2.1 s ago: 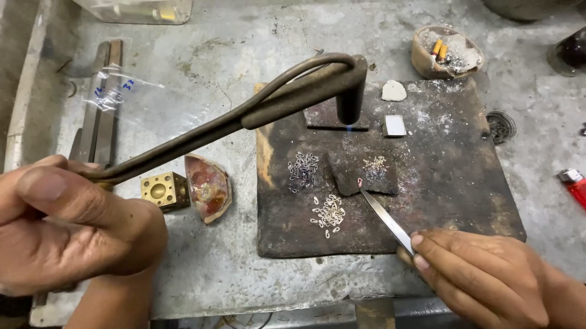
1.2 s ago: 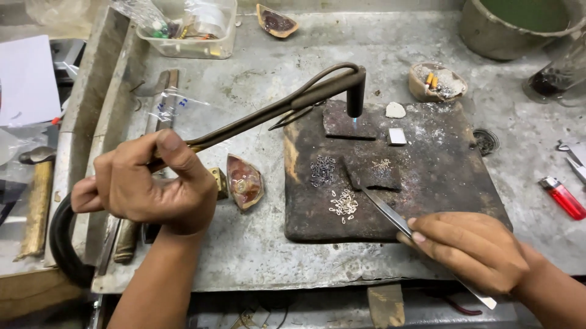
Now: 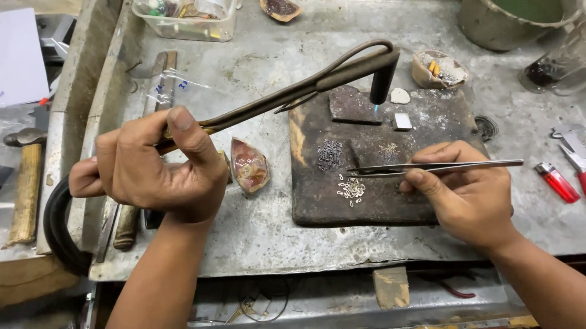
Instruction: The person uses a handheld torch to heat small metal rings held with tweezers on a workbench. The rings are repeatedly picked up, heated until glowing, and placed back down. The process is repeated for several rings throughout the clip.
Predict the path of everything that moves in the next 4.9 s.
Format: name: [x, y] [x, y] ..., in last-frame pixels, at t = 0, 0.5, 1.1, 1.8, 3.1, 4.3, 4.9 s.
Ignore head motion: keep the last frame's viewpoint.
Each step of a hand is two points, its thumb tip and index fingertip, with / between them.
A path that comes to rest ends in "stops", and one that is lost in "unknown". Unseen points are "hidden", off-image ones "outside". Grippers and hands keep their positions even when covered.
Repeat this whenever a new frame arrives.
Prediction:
handheld gas torch: [258, 108] [260, 104] [249, 95] [273, 115] [309, 147] [307, 158] [314, 161]
long steel tweezers: [432, 167] [430, 162] [416, 153] [473, 172] [488, 166] [491, 151] [485, 153]
small oval metal ring: [341, 177] [341, 177] [339, 176] [382, 160] [380, 166] stops
left hand: [168, 115]/[181, 125] [173, 110]/[183, 119] [174, 101]/[180, 112] [193, 112]/[200, 130] [247, 132]/[232, 137] [240, 145]/[236, 140] [257, 154]/[244, 147]
right hand: [413, 174]/[424, 169] [410, 169]/[421, 163] [395, 164]/[401, 156] [443, 165]/[467, 173] [468, 171]/[470, 168] [472, 150]/[476, 149] [476, 152]/[480, 150]

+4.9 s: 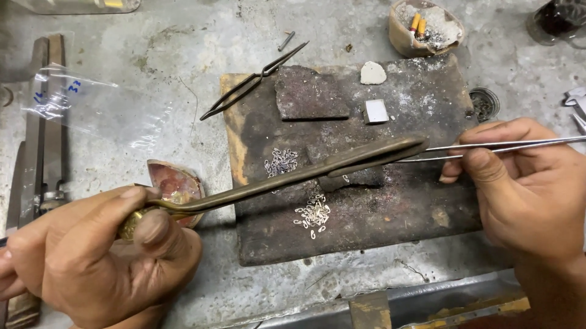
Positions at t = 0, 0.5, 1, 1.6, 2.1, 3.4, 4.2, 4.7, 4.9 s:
handheld gas torch: [249, 191] [248, 188] [250, 191] [249, 189] [249, 187] [251, 185] [254, 203] stops
long steel tweezers: [483, 150] [480, 150] [482, 151] [486, 150] [486, 149] [489, 151] [496, 154] stops
left hand: [148, 207]/[138, 189] [145, 207]/[133, 188] [145, 207]/[135, 191] [144, 202]/[135, 190] [147, 203]/[137, 186] [139, 207]/[143, 184] [145, 216]/[133, 201] stops
right hand: [471, 150]/[477, 145] [467, 150]/[471, 141] [468, 152]/[468, 141] [480, 148]/[483, 142] [493, 149]/[491, 142] [488, 153]/[485, 144] [480, 158]/[475, 152] stops

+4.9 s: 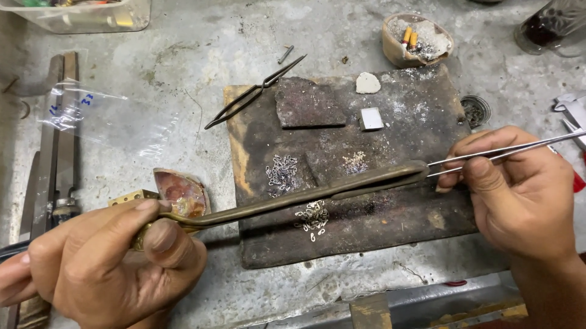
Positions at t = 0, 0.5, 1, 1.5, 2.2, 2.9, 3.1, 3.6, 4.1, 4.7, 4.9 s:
handheld gas torch: [258, 208] [261, 204] [262, 204] [260, 203] [255, 202] [254, 204] [258, 207] [256, 203] [254, 203] [220, 195] [216, 197]
long steel tweezers: [485, 158] [483, 157] [483, 156] [482, 156] [480, 157] [479, 158] [478, 159] [478, 158] [479, 159] [488, 75] [479, 81]
left hand: [152, 216]/[142, 205] [155, 210]/[143, 202] [156, 206]/[145, 201] [158, 209]/[143, 199] [143, 204]/[134, 201] [149, 207]/[139, 199] [153, 212]/[143, 205] [154, 210]/[143, 203] [153, 210]/[142, 200] [82, 206]/[95, 201] [89, 193]/[117, 210]
right hand: [470, 161]/[465, 158] [472, 163]/[463, 155] [469, 162]/[461, 154] [470, 161]/[462, 156] [468, 160]/[461, 156] [467, 162]/[463, 159] [467, 161]/[462, 160] [467, 160]/[465, 160] [469, 160]/[468, 159] [467, 67]/[466, 80] [454, 75]/[455, 85]

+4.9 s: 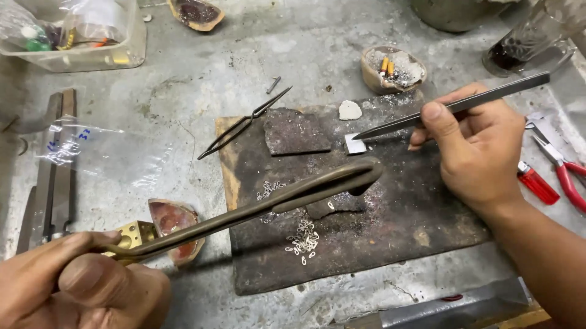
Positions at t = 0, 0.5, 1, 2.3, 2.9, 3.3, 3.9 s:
handheld gas torch: [209, 227] [211, 221] [214, 221] [241, 224] [242, 224] [245, 221] [243, 227]
long steel tweezers: [447, 110] [439, 110] [438, 110] [435, 133] [432, 133] [429, 134] [426, 134]
left hand: [87, 231]/[113, 244] [85, 239]/[93, 230] [96, 237]/[94, 228] [147, 237]/[134, 229] [149, 237]/[134, 232] [148, 241]/[133, 229] [135, 246]/[119, 235]
right hand: [424, 105]/[427, 113] [415, 107]/[421, 113] [415, 106]/[420, 114] [413, 131]/[417, 143] [412, 130]/[416, 144] [411, 131]/[414, 143] [411, 133]/[410, 143]

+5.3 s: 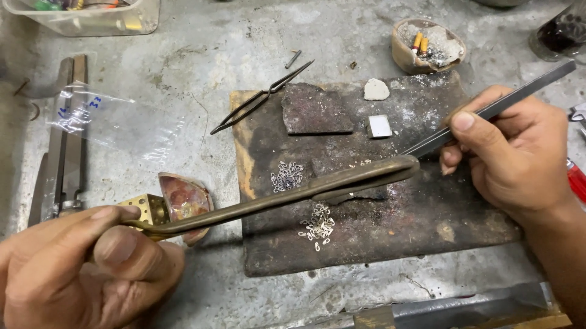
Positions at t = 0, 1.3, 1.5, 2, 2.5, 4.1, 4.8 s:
handheld gas torch: [238, 211] [225, 220] [227, 219] [229, 216] stops
long steel tweezers: [472, 120] [412, 256] stops
right hand: [455, 115]/[453, 129] [423, 276]/[418, 257] [422, 275]/[420, 259] [421, 277]/[422, 264] [437, 276]/[422, 251] [453, 275]/[420, 256] [451, 286]/[418, 270]

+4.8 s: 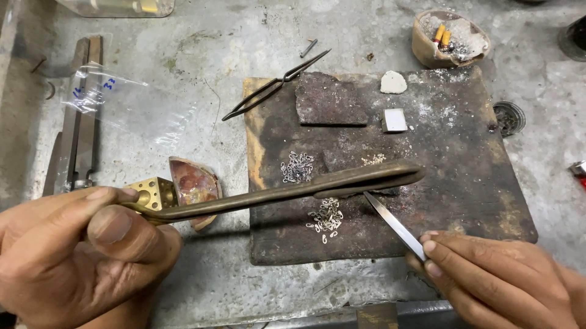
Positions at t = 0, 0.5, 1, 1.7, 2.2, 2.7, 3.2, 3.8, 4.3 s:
handheld gas torch: [238, 202] [237, 202] [237, 200] [240, 205] [241, 205] [226, 196] [169, 160] [148, 139] [106, 152]
long steel tweezers: [421, 253] [421, 254] [420, 252] [422, 254] [423, 254] [421, 252] [422, 252] [421, 263] [378, 282]
left hand: [108, 207]/[111, 193] [107, 208]/[116, 195] [105, 206]/[111, 202] [113, 205]/[117, 194] [113, 204]/[117, 195] [89, 193]/[112, 210] outside/[55, 213] outside/[40, 191] outside
right hand: [458, 288]/[424, 270] [464, 282]/[426, 266] [464, 273]/[429, 251] [458, 287]/[429, 251] [457, 284]/[429, 252] [457, 293]/[431, 253] [469, 275]/[433, 249] [451, 310]/[427, 271] [360, 281]/[374, 279]

